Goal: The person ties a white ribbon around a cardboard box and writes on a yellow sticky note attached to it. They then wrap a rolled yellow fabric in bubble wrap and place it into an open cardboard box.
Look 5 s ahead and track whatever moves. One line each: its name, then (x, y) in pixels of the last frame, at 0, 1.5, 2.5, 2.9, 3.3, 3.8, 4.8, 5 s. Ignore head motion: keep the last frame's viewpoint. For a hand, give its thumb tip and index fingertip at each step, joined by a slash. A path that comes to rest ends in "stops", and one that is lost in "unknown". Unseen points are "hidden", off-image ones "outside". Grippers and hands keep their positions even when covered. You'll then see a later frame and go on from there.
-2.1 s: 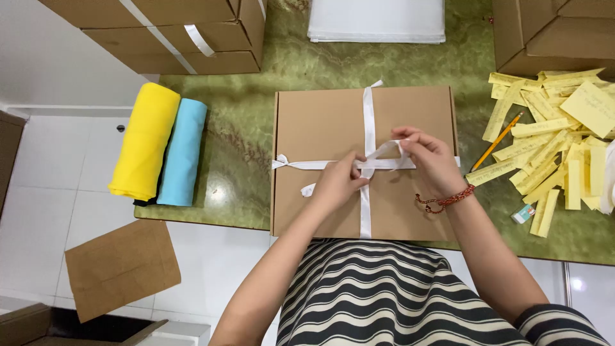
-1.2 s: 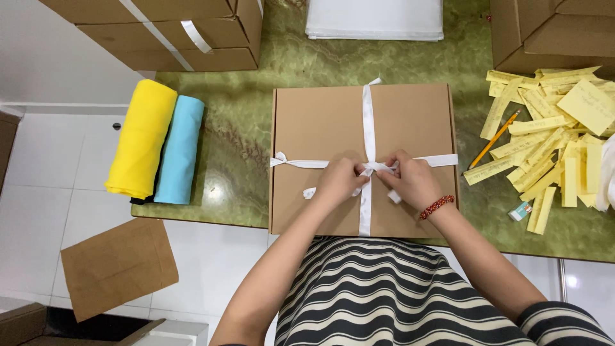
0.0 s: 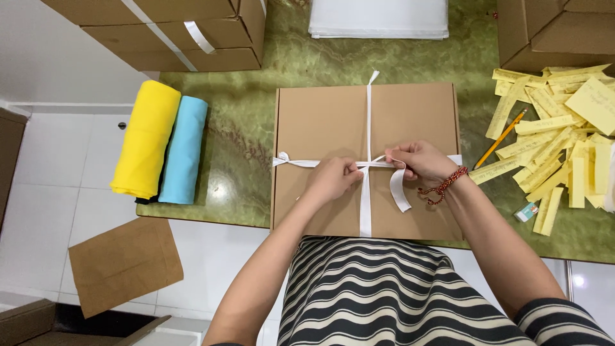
white ribbon: (368, 164) (371, 158) (372, 167) (368, 167) (366, 166) (369, 164) (375, 174) (375, 179)
left hand: (360, 176)/(355, 180) (375, 141)/(368, 152) (372, 168)/(374, 163) (369, 169)/(374, 158) (378, 177)/(382, 160) (373, 170)/(374, 157) (373, 172)/(378, 169) (377, 177)/(380, 178)
right hand: (387, 154)/(386, 162) (385, 144)/(390, 166) (381, 168)/(374, 160) (375, 170)/(367, 163) (373, 172)/(365, 163) (373, 169)/(382, 159) (379, 175)/(386, 166) (381, 175)/(385, 165)

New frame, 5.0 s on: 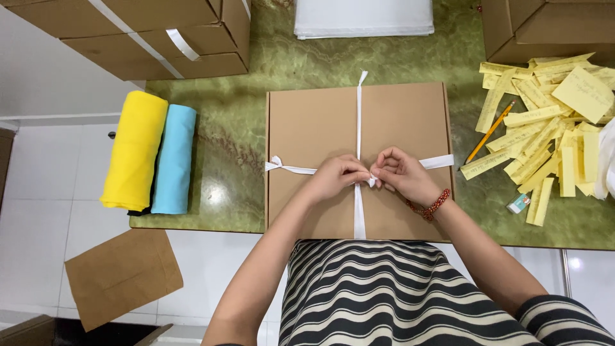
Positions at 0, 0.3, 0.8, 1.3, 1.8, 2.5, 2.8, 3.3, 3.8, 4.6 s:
white ribbon: (368, 178) (369, 172) (371, 170) (362, 166) (360, 166) (364, 164) stops
left hand: (370, 176)/(373, 177) (371, 179)/(373, 180) (365, 172)/(369, 169) (357, 177)/(356, 176) (364, 183)/(365, 182) (355, 168)/(348, 145) (352, 166)/(353, 159) (362, 175)/(354, 169) (361, 168)/(363, 166) (348, 176)/(367, 169)
right hand: (374, 173)/(378, 163) (377, 167)/(379, 155) (373, 169)/(370, 164) (388, 163)/(389, 159) (381, 143)/(380, 137) (389, 157)/(389, 145) (383, 158)/(382, 144) (375, 166)/(380, 164) (376, 167)/(379, 167) (387, 173)/(388, 172)

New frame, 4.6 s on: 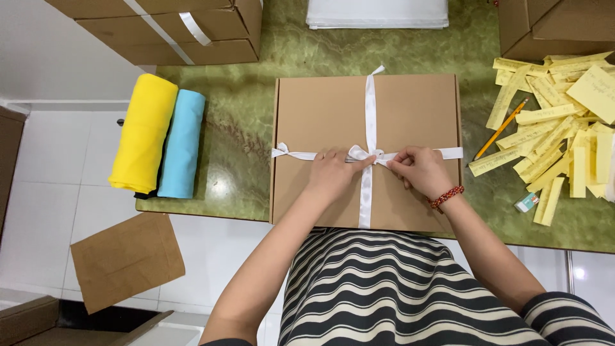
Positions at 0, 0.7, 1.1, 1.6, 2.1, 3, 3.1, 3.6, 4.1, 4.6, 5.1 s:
left hand: (354, 167)/(373, 162) (368, 163)/(370, 160) (368, 164)/(370, 161) (369, 166)/(369, 148) (359, 154)/(357, 158) (358, 151)/(356, 149) (360, 151)/(355, 147) (351, 158)/(349, 150) (346, 156)/(341, 149) (378, 145)/(378, 140) (485, 193)/(487, 193)
right hand: (393, 166)/(395, 166) (402, 178)/(404, 179) (403, 147)/(408, 146) (382, 149)/(384, 149) (381, 150)/(381, 153) (390, 145)/(389, 148) (386, 145)/(387, 149) (396, 148)/(395, 151) (399, 146)/(400, 147) (449, 167)/(452, 159) (516, 211)/(511, 211)

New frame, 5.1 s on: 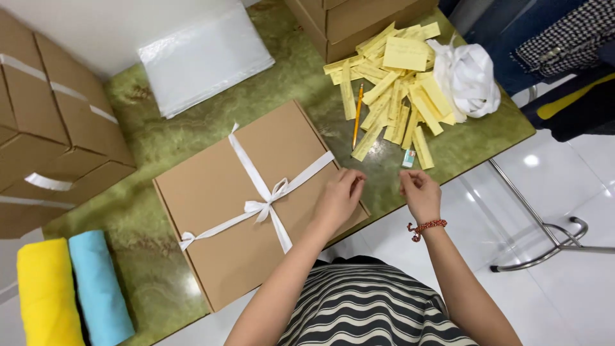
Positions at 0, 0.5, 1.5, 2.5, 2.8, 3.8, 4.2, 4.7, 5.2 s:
yellow sticky note strip: (429, 116) (429, 114) (334, 146) (272, 135) (253, 145) (258, 138) (258, 138) (257, 139) (254, 142)
orange pencil: (357, 116) (357, 116) (357, 116) (337, 98) (294, 126) (292, 130) (294, 128) (295, 125) (300, 123)
left hand: (361, 182)/(363, 180) (370, 168)/(373, 168) (324, 146)/(320, 142) (260, 147)/(257, 144) (247, 149)/(229, 139) (249, 156)/(232, 139) (249, 155)/(238, 150) stops
right hand: (402, 175)/(400, 176) (433, 131)/(442, 129) (362, 126)/(364, 132) (286, 116)/(288, 111) (250, 136)/(249, 130) (256, 149)/(253, 147) (258, 148)/(255, 146) (260, 148)/(256, 145) (264, 144)/(260, 142)

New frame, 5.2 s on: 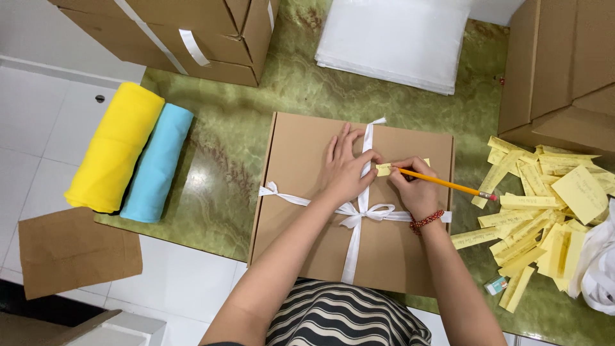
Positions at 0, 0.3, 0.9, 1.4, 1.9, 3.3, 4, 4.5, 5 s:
orange pencil: (445, 183) (451, 181) (448, 183) (446, 184) (452, 183) (456, 181) (457, 182) (458, 181) (465, 180)
right hand: (394, 170)/(393, 166) (398, 169)/(395, 165) (395, 170)/(396, 165) (395, 169)/(396, 165) (399, 171)/(399, 166) (405, 169)/(405, 164) (407, 169)/(406, 164) stops

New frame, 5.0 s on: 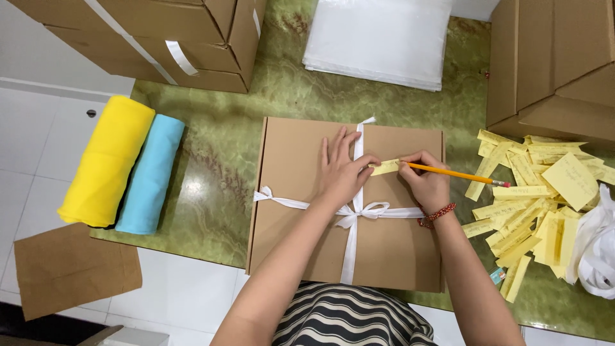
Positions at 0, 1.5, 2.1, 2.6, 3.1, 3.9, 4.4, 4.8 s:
orange pencil: (455, 174) (456, 174) (459, 176) (460, 175) (460, 178) (464, 186) (426, 186) (425, 186)
left hand: (373, 171)/(376, 163) (369, 174)/(391, 169) (368, 172)/(393, 168) (367, 172)/(391, 169) (367, 173)/(391, 169) (370, 171)/(386, 165) (369, 169)/(371, 163) (369, 170)/(370, 163)
right hand: (402, 165)/(401, 161) (407, 162)/(407, 157) (411, 162)/(411, 156) (412, 162)/(411, 156) (414, 161)/(415, 156) (419, 156)/(424, 151) (382, 173)/(380, 167) (380, 172)/(378, 167)

